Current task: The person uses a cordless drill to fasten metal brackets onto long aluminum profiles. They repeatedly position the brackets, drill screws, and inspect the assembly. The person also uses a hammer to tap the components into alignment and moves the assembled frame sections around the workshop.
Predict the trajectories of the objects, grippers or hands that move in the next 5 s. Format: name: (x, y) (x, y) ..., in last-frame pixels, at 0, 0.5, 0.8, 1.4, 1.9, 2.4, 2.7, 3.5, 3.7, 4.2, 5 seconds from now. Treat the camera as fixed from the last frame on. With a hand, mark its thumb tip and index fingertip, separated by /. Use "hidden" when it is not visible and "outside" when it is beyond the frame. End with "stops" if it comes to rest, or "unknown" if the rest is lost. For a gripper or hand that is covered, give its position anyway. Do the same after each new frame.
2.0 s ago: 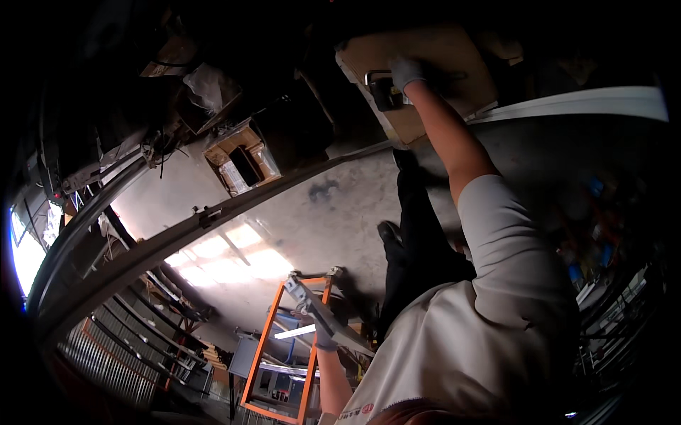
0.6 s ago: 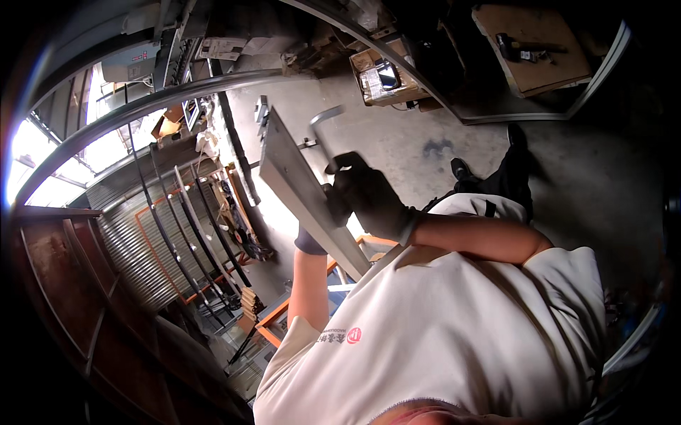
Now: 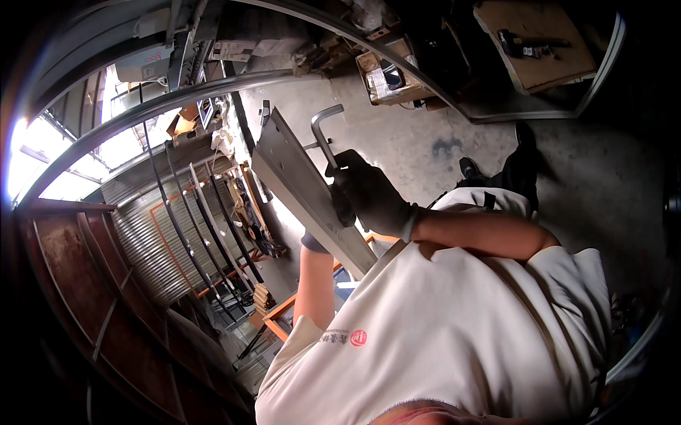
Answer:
short white aluminum profile with drilled holes: (309, 200) (301, 211) (291, 222) (297, 224) (315, 223) (350, 230) (355, 205) (487, 166) (525, 244) (501, 368) (485, 396)
large L-shaped metal hex key: (323, 143) (334, 137) (323, 174) (312, 186) (449, 81) (530, 40) (537, 45) hidden hidden hidden hidden
left hand: (311, 177)/(327, 181) (317, 196)/(334, 195) (318, 204)/(333, 206) (320, 207)/(335, 214) (332, 204)/(342, 220) (368, 204)/(378, 218) (379, 188)/(389, 203) (543, 183)/(537, 187) (544, 265)/(540, 263) (514, 367)/(515, 363) (482, 409)/(494, 405)
right hand: (332, 180)/(325, 185) (354, 165)/(346, 170) (348, 202)/(338, 201) (339, 210)/(336, 204) (458, 101)/(451, 103) (531, 42)/(526, 44) (494, 65)/(490, 68) (548, 229)/(551, 215) (529, 295)/(555, 281) (500, 399)/(513, 386) (477, 406)/(482, 399)

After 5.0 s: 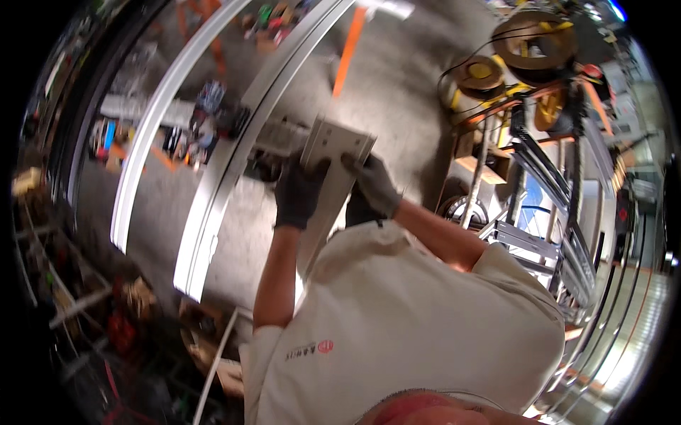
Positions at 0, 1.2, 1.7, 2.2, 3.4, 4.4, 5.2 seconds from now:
short white aluminum profile with drilled holes: (325, 202) (305, 185) (287, 201) (285, 167) (294, 179) (304, 175) (303, 173)
red and blue cordless drill: (216, 106) (216, 106) (216, 106) (216, 106) (216, 106) (216, 106) (257, 69)
left hand: (328, 163)/(307, 155) (343, 118)/(314, 102) (333, 135)/(315, 116) (335, 126)/(312, 106) (341, 122)/(318, 104) (309, 119)/(302, 128) (313, 114)/(307, 128)
right hand: (344, 159)/(338, 160) (346, 104)/(343, 112) (326, 106)/(324, 123) (327, 101)/(326, 122) (332, 100)/(338, 114) (262, 95)/(244, 77) (252, 76)/(238, 71)

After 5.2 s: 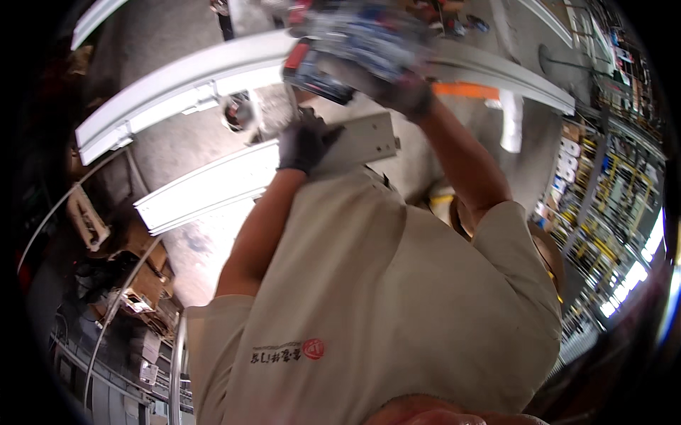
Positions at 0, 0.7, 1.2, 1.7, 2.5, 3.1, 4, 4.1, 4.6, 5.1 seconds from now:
red and blue cordless drill: (351, 45) (412, 193) (411, 185) (411, 181) stops
right hand: (324, 60)/(326, 20) (403, 207)/(402, 179) (399, 203)/(402, 176) (399, 201)/(404, 171) (396, 198)/(399, 168) (395, 197)/(400, 163) (400, 199)/(404, 168) (401, 201)/(404, 170) (403, 199)/(396, 175) (401, 197)/(400, 173)

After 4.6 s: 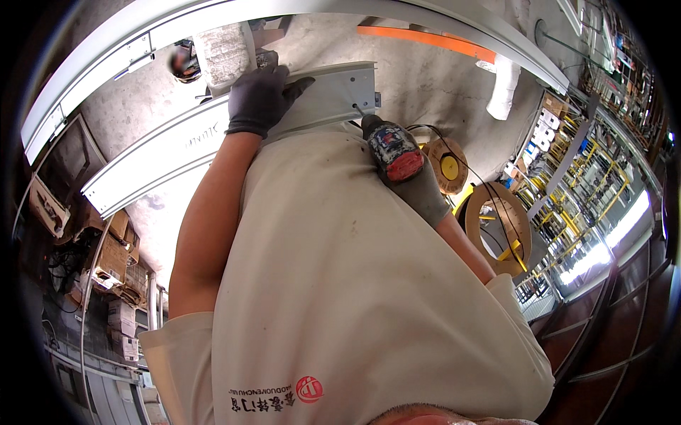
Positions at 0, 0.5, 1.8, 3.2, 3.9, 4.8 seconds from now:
right hand: (381, 169)/(376, 140) (380, 167)/(381, 139) (374, 171)/(383, 125) (377, 169)/(384, 130) stops

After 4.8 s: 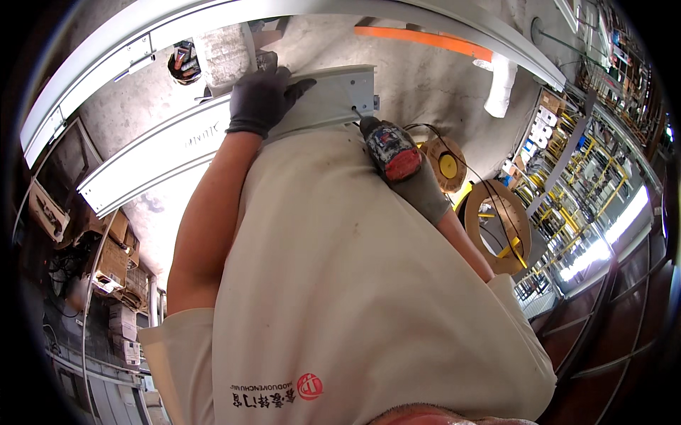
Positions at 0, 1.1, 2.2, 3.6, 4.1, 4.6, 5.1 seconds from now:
red and blue cordless drill: (392, 149) (392, 148) (393, 147) hidden outside outside outside
right hand: (374, 168)/(380, 130) (377, 169)/(383, 130) (375, 168)/(382, 129) outside outside outside (389, 53)/(387, 46)

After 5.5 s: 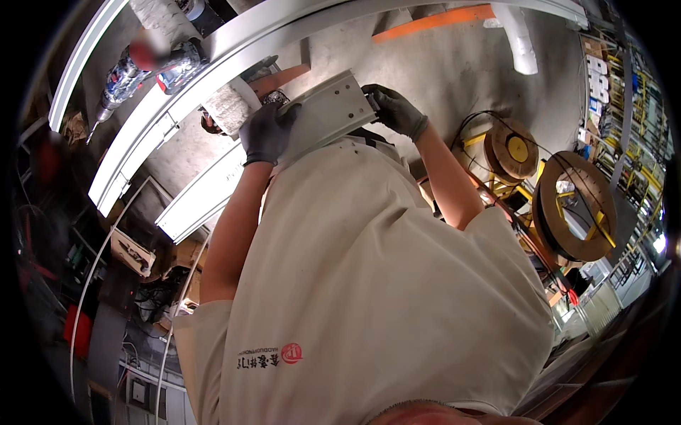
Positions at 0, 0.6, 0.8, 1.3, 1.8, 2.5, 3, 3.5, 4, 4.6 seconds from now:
short white aluminum profile with drilled holes: (250, 159) (254, 157) (253, 158) (250, 157) (250, 159) (255, 148) (254, 144) (255, 144) (253, 147) (244, 165)
left hand: (297, 107)/(282, 104) (298, 104)/(285, 102) (298, 104)/(285, 102) (296, 104)/(283, 102) (295, 105)/(283, 100) (329, 130)/(345, 115) (325, 133)/(342, 116) (326, 133)/(341, 117) (314, 101)/(304, 85) (302, 104)/(288, 108)
right hand: (378, 90)/(360, 91) (374, 92)/(359, 93) (374, 91)/(362, 95) (368, 93)/(353, 96) (370, 92)/(360, 94) (366, 91)/(355, 91) (364, 92)/(354, 91) (365, 93)/(354, 91) (365, 90)/(352, 85) (335, 36)/(338, 12)

